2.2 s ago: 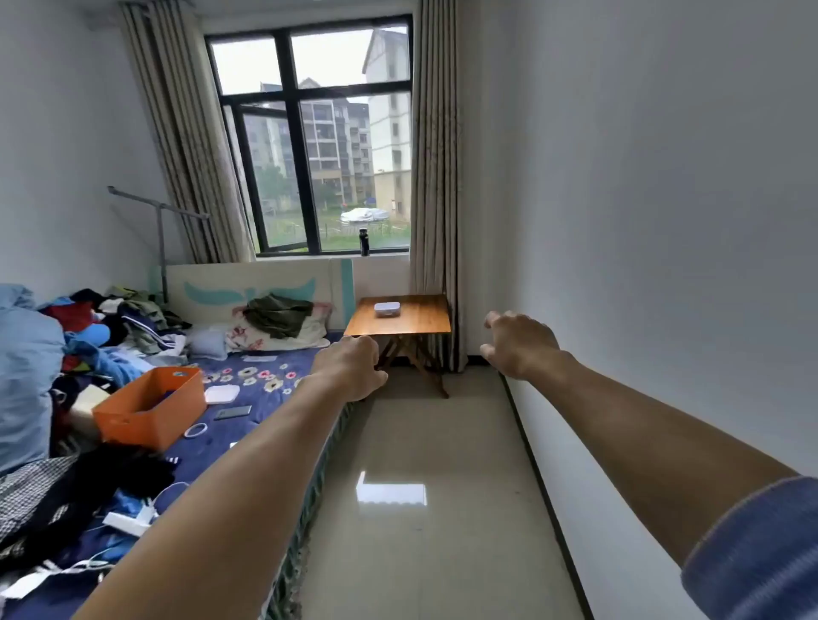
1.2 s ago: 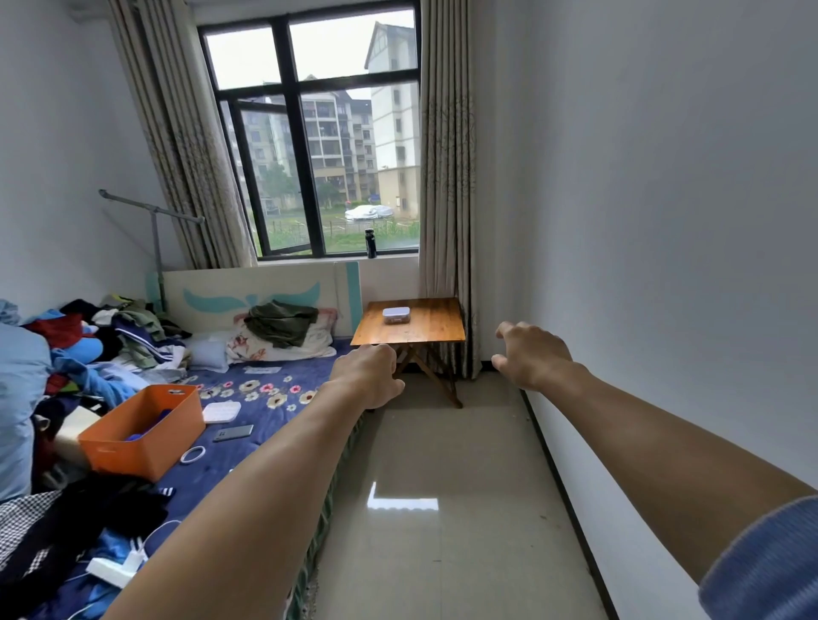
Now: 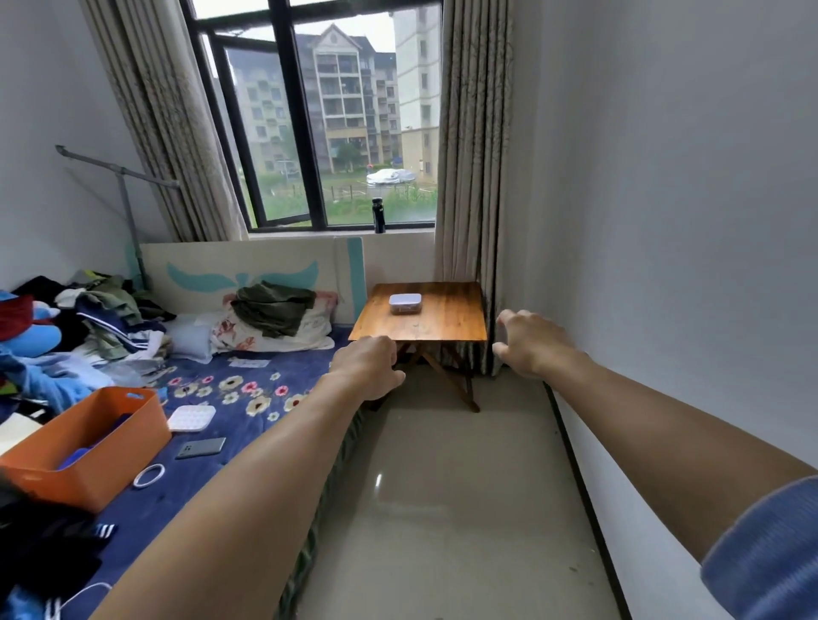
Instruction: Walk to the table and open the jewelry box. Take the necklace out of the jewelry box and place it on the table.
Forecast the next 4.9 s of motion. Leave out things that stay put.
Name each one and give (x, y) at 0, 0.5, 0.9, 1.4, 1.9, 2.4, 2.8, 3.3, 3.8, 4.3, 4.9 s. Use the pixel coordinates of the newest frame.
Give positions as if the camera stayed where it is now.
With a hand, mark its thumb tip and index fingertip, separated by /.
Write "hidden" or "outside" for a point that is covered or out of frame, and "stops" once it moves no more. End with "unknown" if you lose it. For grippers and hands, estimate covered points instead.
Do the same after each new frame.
clear jewelry box with white lid: (405, 303) (405, 303) (405, 303) (405, 303) (405, 303) (405, 303) (404, 303) (403, 299) (407, 300) (408, 301) (426, 299)
left hand: (406, 372)/(394, 366) (379, 316)/(372, 314) (375, 286)/(371, 285) (375, 276)/(371, 277) (380, 280)/(376, 281) (388, 294)/(386, 296) (387, 299)/(391, 303) (385, 299)/(389, 304) (388, 303)/(388, 306) (390, 303)/(392, 306) (410, 301)/(410, 305)
right hand: (493, 341)/(500, 322) (437, 301)/(440, 291) (421, 280)/(425, 273) (407, 274)/(410, 270) (407, 281)/(410, 280) (413, 297)/(414, 295) (404, 307)/(407, 299) (404, 295)/(408, 294) (415, 286)/(421, 286) (420, 291)/(419, 294) (439, 294)/(440, 299)

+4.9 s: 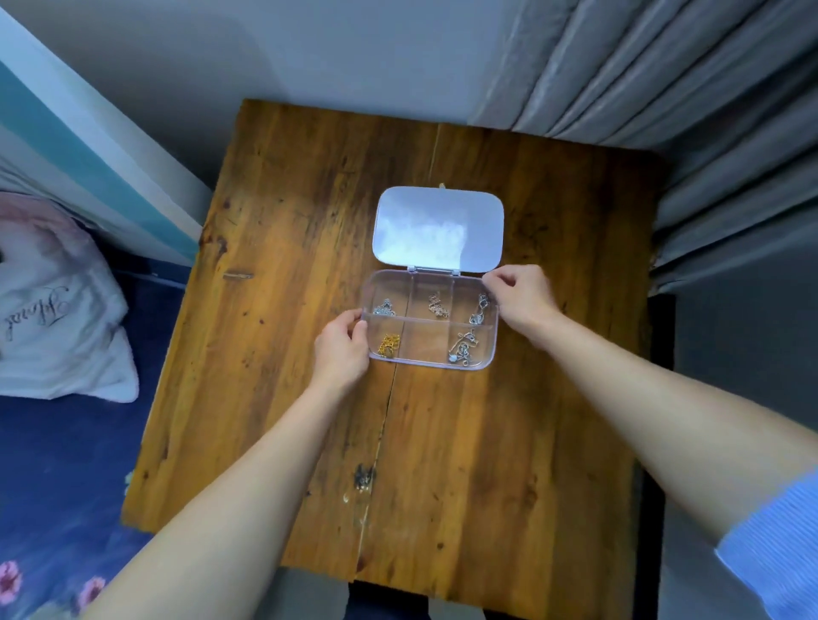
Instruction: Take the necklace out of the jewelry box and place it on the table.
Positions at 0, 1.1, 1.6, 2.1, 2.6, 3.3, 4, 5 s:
rose gold necklace with white pendant: (437, 306) hidden (475, 290) (492, 293) (459, 289) (368, 392) (350, 423) (338, 433)
gold necklace with round pendant: (389, 344) (389, 344) (389, 344) (389, 344) (389, 344) (389, 344) (389, 344) (407, 332)
left hand: (362, 319)/(363, 312) (370, 312)/(373, 311) (428, 297)/(436, 283) (471, 299)/(467, 306) (410, 260)/(406, 289) (320, 337)/(325, 336) (346, 338)/(347, 332) (364, 320)/(362, 324)
right hand: (490, 279)/(489, 297) (444, 297)/(452, 304) (485, 289)/(496, 296) (527, 303)/(523, 297) (535, 320)/(531, 341) (368, 484)/(372, 491) (308, 513)/(333, 521) (385, 342)/(406, 336)

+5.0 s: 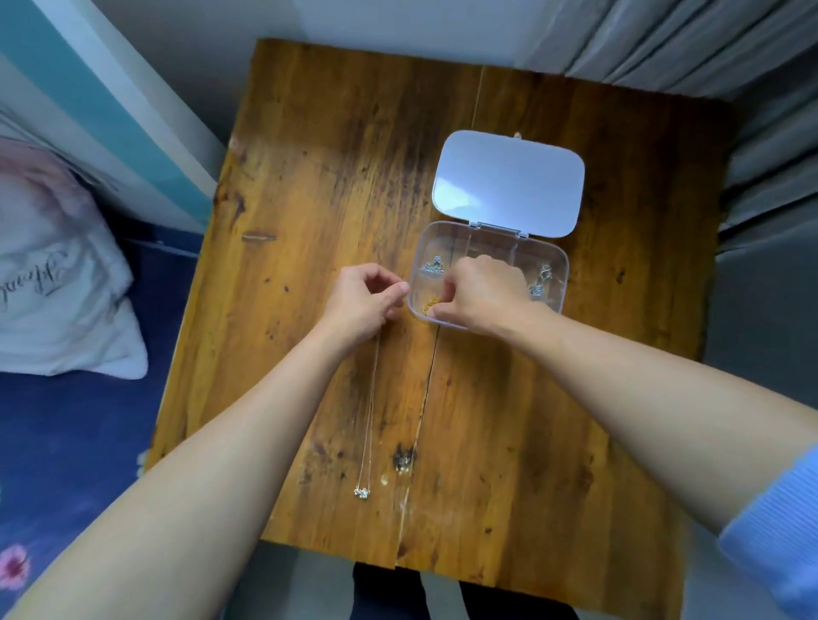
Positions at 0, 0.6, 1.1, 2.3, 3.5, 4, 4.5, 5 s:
gold necklace with round pendant: (431, 307) (447, 289) (511, 317) (553, 367) (401, 427) stops
left hand: (404, 284)/(401, 289) (404, 284)/(400, 287) (405, 296)/(408, 298) (538, 304)/(524, 313) (417, 336)/(405, 335) (401, 300)/(391, 298) (413, 290)/(412, 298) (412, 293)/(410, 298)
right hand: (425, 310)/(449, 303) (454, 279)/(461, 289) (523, 321)/(523, 321) (575, 412)/(575, 409) (386, 493)/(399, 506) (442, 465)/(458, 486) (469, 263)/(464, 265) (450, 253)/(439, 255)

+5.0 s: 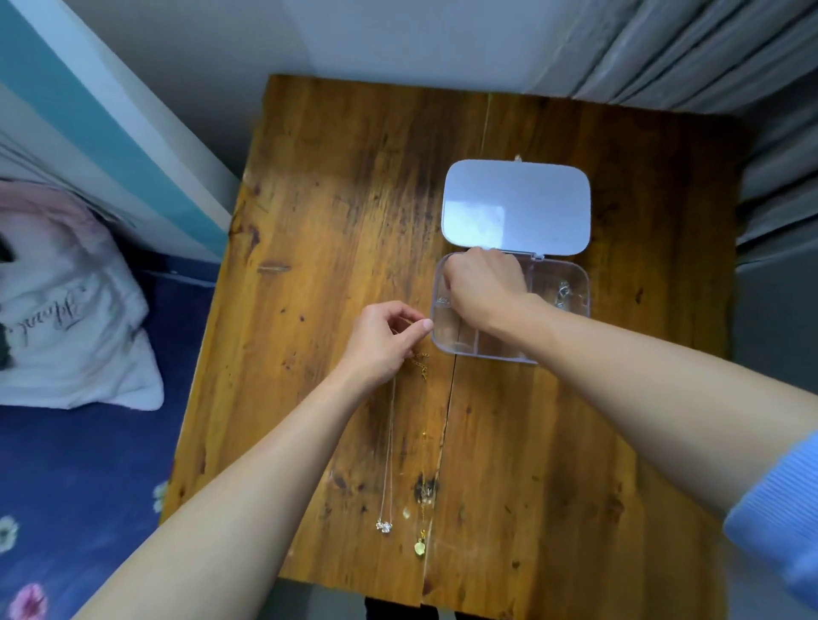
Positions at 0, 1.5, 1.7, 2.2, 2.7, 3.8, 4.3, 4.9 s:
thin silver necklace with small pendant: (445, 299) (543, 283) (522, 272) (346, 377) (332, 423) (339, 417) stops
left hand: (429, 320)/(427, 325) (500, 274)/(494, 292) (457, 237)/(467, 276) (304, 306)/(306, 317) (351, 338)/(352, 340) (443, 277)/(429, 289) stops
right hand: (465, 279)/(454, 280) (591, 293)/(584, 293) (585, 294)/(580, 290) (388, 455)/(396, 456) (324, 500)/(320, 507) (567, 295)/(567, 295) (561, 282)/(552, 283) (571, 285)/(564, 283)

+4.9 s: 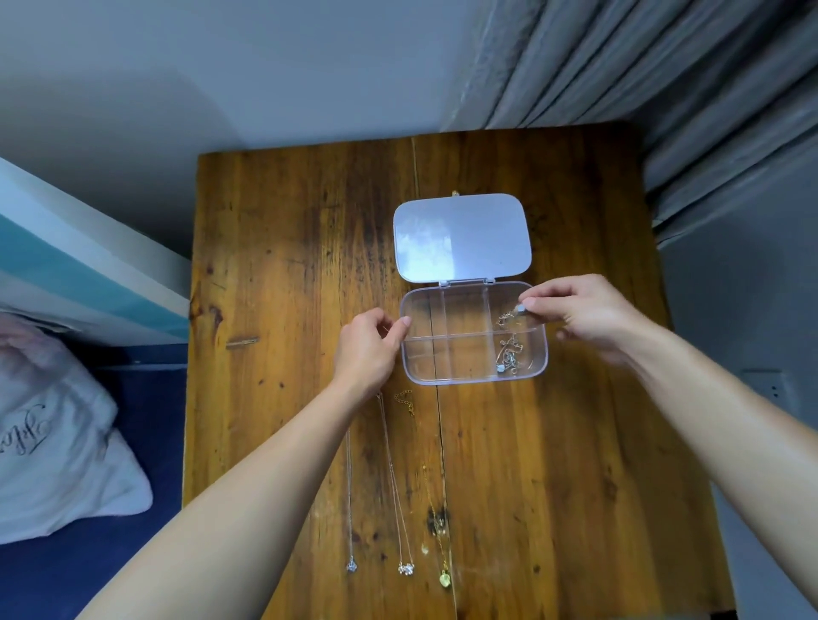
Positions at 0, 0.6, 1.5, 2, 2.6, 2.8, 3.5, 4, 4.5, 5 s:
silver necklace with blue pendant: (511, 314) (446, 352) (312, 457) (307, 454) (282, 462) (278, 469) (288, 452) (301, 468) (313, 494) (312, 416)
left hand: (409, 315)/(401, 336) (339, 336)/(337, 353) (285, 443)/(291, 426) (258, 401)/(253, 406) (240, 417)/(246, 407) (240, 414)/(247, 404) (234, 409)/(239, 407) (282, 388)/(287, 385) (317, 404)/(315, 401) (349, 388)/(342, 389)
right hand: (523, 303)/(517, 302) (444, 344)/(423, 343) (328, 484)/(328, 462) (331, 490)/(330, 487) (320, 514)/(317, 520) (316, 509)/(317, 510) (329, 498)/(333, 478) (317, 555)/(314, 560) (295, 572)/(314, 584) (461, 445)/(467, 451)

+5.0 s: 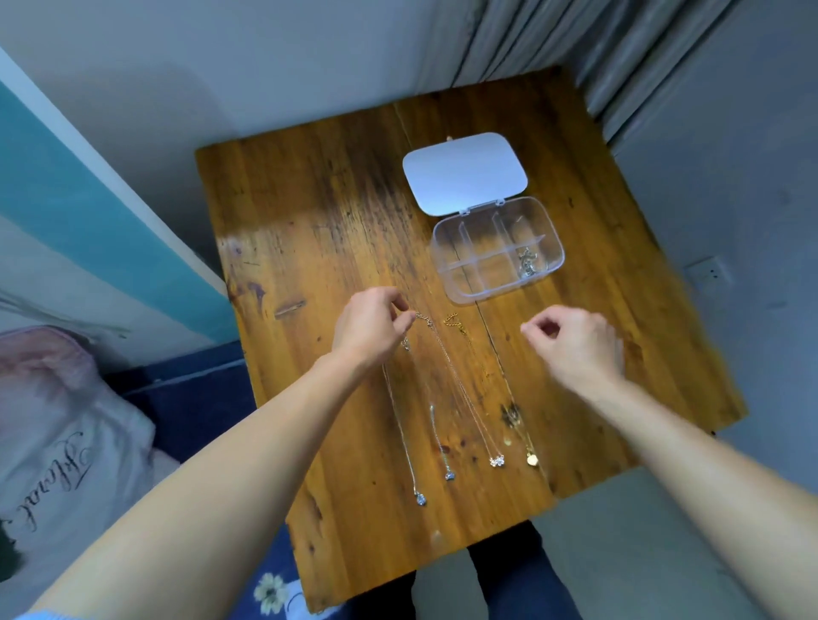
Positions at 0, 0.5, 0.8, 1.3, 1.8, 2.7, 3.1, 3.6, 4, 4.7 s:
silver link necklace with crystal pendant: (527, 261) hidden hidden hidden (542, 261) (522, 304) (544, 329) (558, 336) (563, 337) (547, 338)
left hand: (414, 308)/(406, 314) (446, 257)/(442, 280) (445, 258)/(443, 278) (446, 257)/(444, 276) (445, 259)/(443, 277) (447, 324)/(443, 334) (502, 329)/(495, 329) (532, 317)/(529, 316) (533, 320)/(530, 325) (514, 320)/(524, 312)
right hand: (524, 325)/(529, 331) (527, 253)/(520, 247) (525, 268)/(523, 259) (519, 258)/(520, 252) (532, 252)/(544, 255) (553, 293)/(546, 287) (582, 361)/(566, 346) (582, 352)/(587, 358) (578, 349)/(580, 339) (565, 342)/(566, 331)

